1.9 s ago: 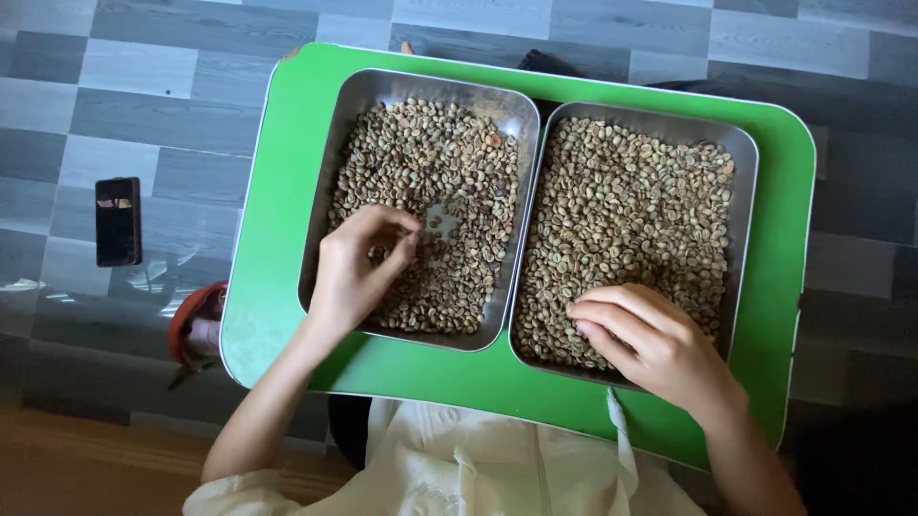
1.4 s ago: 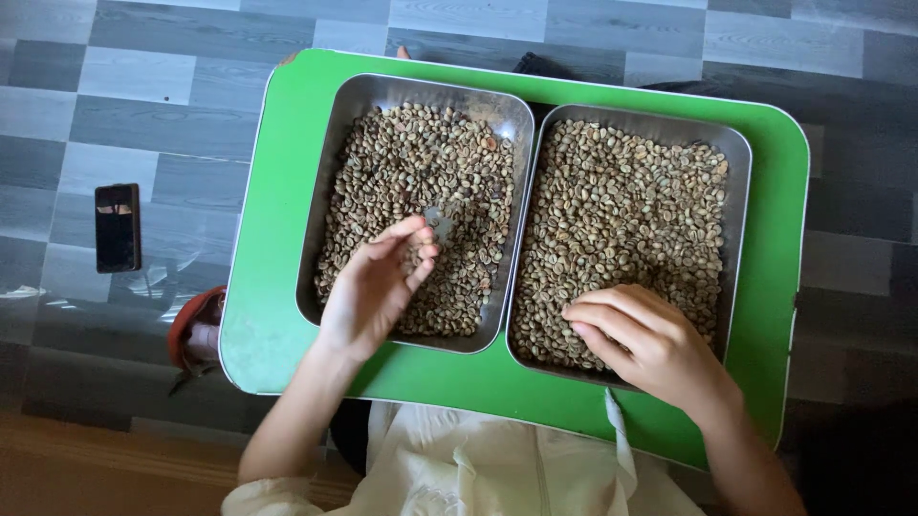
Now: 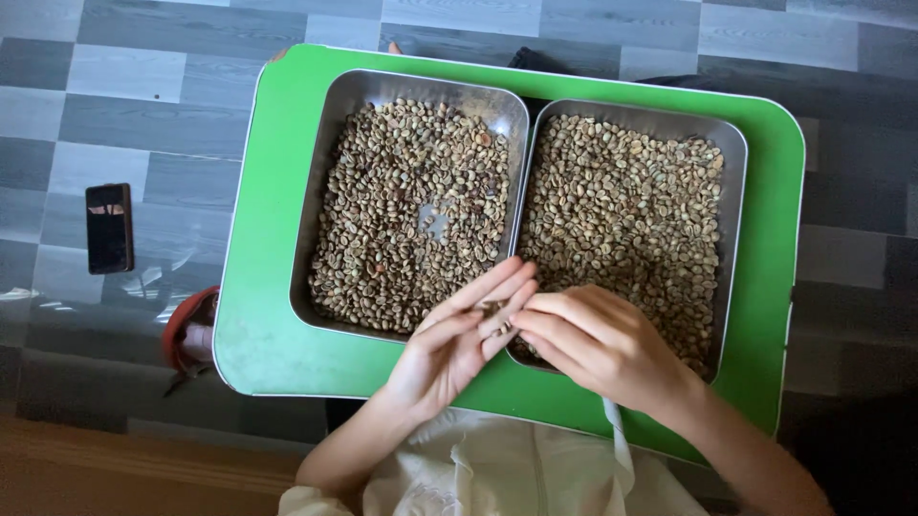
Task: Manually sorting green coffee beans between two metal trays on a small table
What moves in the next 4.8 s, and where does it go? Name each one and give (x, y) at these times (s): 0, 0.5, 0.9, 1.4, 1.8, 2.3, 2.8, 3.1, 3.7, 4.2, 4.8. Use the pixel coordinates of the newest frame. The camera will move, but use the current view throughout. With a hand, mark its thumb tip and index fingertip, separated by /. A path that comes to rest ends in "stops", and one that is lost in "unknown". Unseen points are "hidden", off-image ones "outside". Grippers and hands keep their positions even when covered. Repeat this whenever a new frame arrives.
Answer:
small bunch of green coffee beans: hidden hidden hidden hidden hidden hidden (385, 225) (409, 229) (440, 261) stops
left hand: (481, 321)/(515, 265) (461, 304)/(523, 275) (604, 363)/(628, 330) (397, 243)/(411, 229) (436, 263)/(423, 215) (413, 250)/(429, 237) (401, 216)/(414, 212) (394, 222)/(425, 196) (410, 261)/(451, 220) (418, 272)/(448, 223) (423, 271)/(438, 213)
right hand: (527, 330)/(514, 318) (525, 328)/(521, 321) (505, 243)/(481, 223) (628, 279)/(615, 267) (632, 265)/(617, 262) (617, 265)/(603, 260) (616, 270)/(600, 267) (611, 275)/(593, 267) (606, 284)/(586, 276) (602, 288)/(583, 278) (595, 290)/(573, 284)

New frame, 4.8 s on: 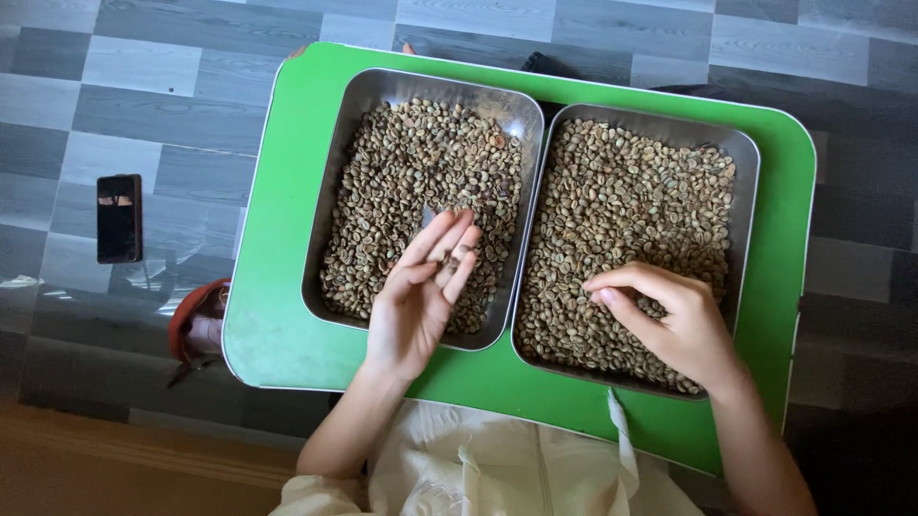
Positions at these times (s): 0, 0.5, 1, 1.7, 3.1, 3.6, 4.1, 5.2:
left hand: (434, 270)/(451, 212) (437, 276)/(427, 199) (450, 294)/(442, 205) (455, 278)/(439, 208) (397, 263)/(415, 240) (409, 241)/(420, 197) (436, 294)/(456, 277) (359, 277)/(375, 271)
right hand: (605, 293)/(583, 287) (603, 293)/(582, 285) (605, 293)/(582, 287) (606, 292)/(583, 288) (593, 307)/(579, 267) (611, 287)/(606, 242) stops

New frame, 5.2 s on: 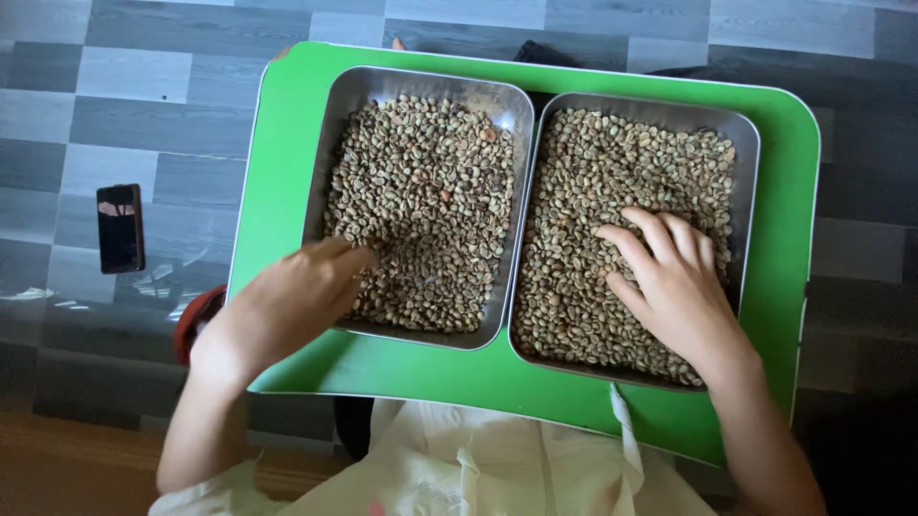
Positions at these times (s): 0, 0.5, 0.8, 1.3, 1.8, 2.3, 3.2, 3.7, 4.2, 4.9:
handful of green coffee beans: hidden hidden hidden (404, 249) (401, 254) (457, 271) (481, 289) (487, 311) (521, 320) (548, 291)
left hand: (354, 279)/(370, 272) (413, 286)/(424, 232) (423, 280)/(438, 226) (421, 255)/(419, 249) (381, 234)/(398, 229) (453, 305)/(470, 221) (450, 270)/(507, 249) (454, 289)/(513, 274) (489, 300)/(547, 285) (505, 282)/(562, 253)
right hand: (607, 278)/(602, 233) (608, 280)/(600, 235) (608, 279)/(601, 234) (608, 279)/(600, 234) (608, 281)/(600, 235) (608, 281)/(599, 236) (590, 286)/(577, 267) (522, 291)/(494, 283) (547, 297)/(538, 290) (546, 308)/(533, 309)

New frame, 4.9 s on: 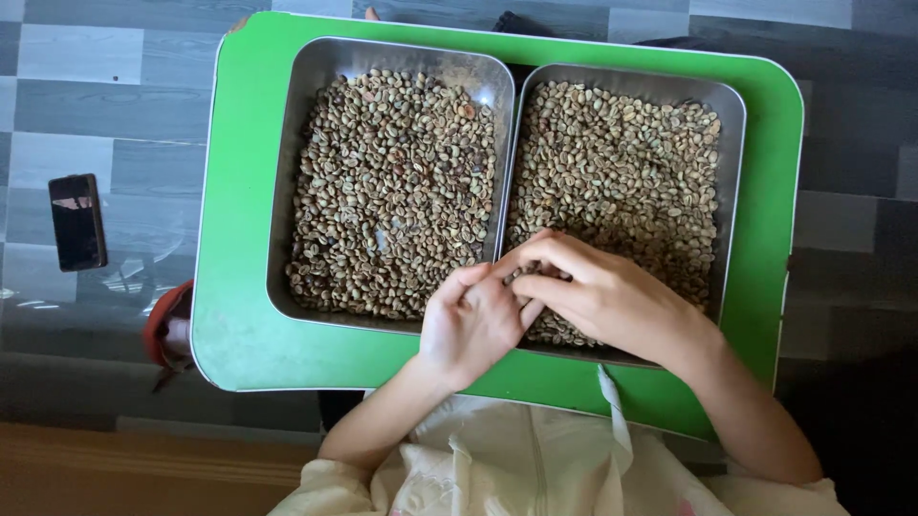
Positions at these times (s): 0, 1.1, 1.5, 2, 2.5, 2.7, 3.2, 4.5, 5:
handful of green coffee beans: (534, 274) (551, 266) (536, 274) (538, 275) (540, 276) (542, 276) hidden hidden hidden
left hand: (490, 265)/(548, 234) (490, 267)/(548, 246) (492, 271)/(551, 241) (492, 267)/(553, 243) (493, 269)/(550, 241) (494, 269)/(551, 239) (502, 277)/(550, 244) (536, 298)/(540, 302) (548, 303)/(551, 309)
right hand: (533, 292)/(520, 293) (551, 281)/(535, 276) (569, 260)/(557, 253) (554, 271)/(541, 265) (581, 247)/(573, 244) (564, 261)/(555, 259) (551, 284)/(548, 271) (554, 302)/(564, 314) (562, 296)/(577, 308)

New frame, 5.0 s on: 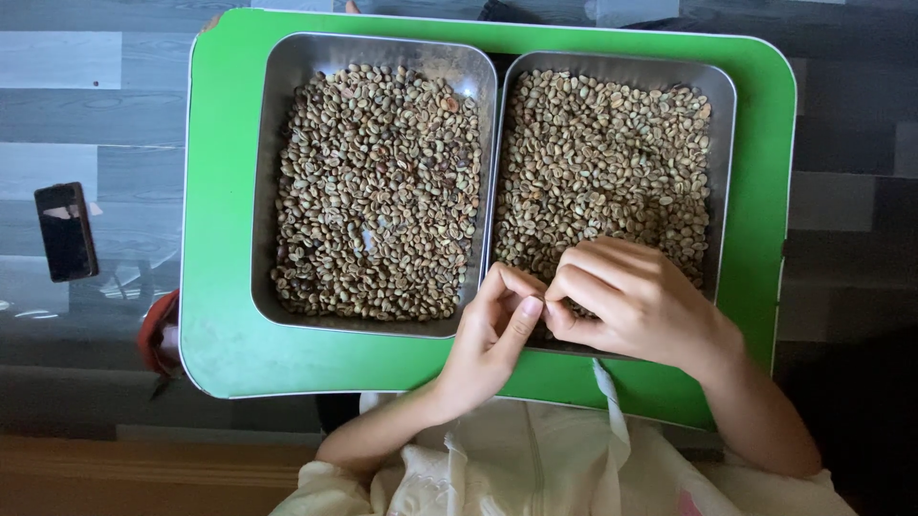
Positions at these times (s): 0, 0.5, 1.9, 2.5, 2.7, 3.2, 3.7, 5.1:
handful of green coffee beans: hidden hidden hidden hidden hidden hidden (355, 210) (423, 261)
left hand: (537, 300)/(540, 305) (541, 302)/(551, 309) (433, 275)/(440, 261) (384, 254)/(400, 207) (368, 219)/(367, 161) (358, 215)/(391, 190) (355, 188)/(364, 189) (393, 240)/(442, 199)
right hand: (550, 293)/(565, 304) (551, 294)/(570, 308) (594, 231)/(605, 241) (577, 250)/(577, 246) (572, 251)/(573, 245) (569, 256)/(564, 245) (567, 253)/(560, 246) (441, 322)/(408, 286)

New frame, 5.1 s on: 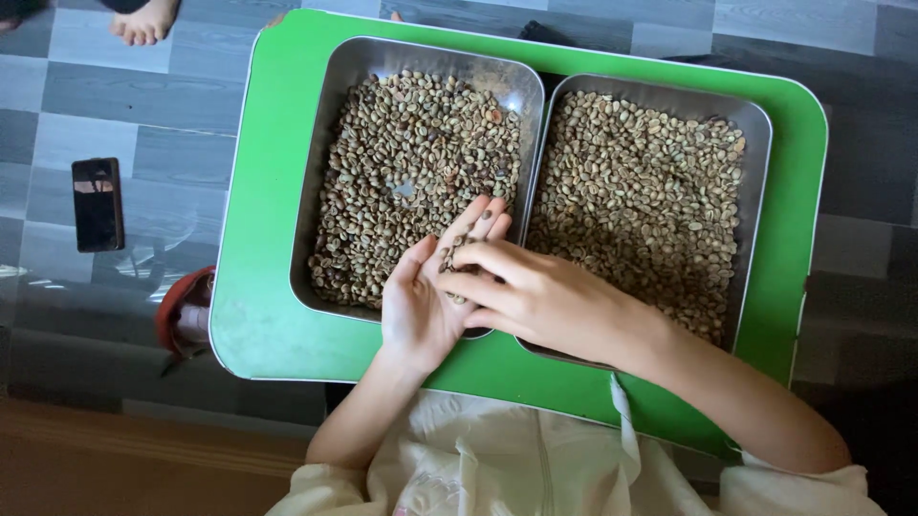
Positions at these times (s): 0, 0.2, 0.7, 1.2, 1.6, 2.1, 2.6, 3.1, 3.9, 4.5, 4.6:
handful of green coffee beans: (459, 261) (453, 259) (428, 252) hidden hidden hidden hidden hidden hidden hidden hidden
handful of green coffee beans: hidden hidden hidden hidden hidden (394, 210) (443, 245) (465, 269) (458, 278) (437, 258) (440, 257)
left hand: (433, 237)/(483, 203) (427, 239)/(477, 201) (407, 236)/(439, 178) (443, 269)/(457, 215) (444, 271)/(465, 236) (411, 191)/(421, 183) (411, 227)/(462, 197) (419, 246)/(484, 214) (401, 258)/(472, 224) (377, 255)/(446, 205) (379, 252)/(447, 203)
right hand: (473, 321)/(446, 283) (454, 310)/(445, 287) (474, 259)/(456, 238) (540, 292)/(529, 286) (536, 298)/(527, 290) (538, 304)/(527, 297) (542, 300)/(526, 287) (525, 268)/(507, 246) (493, 263)/(482, 260) (461, 295)/(451, 297) (457, 303)/(448, 305)

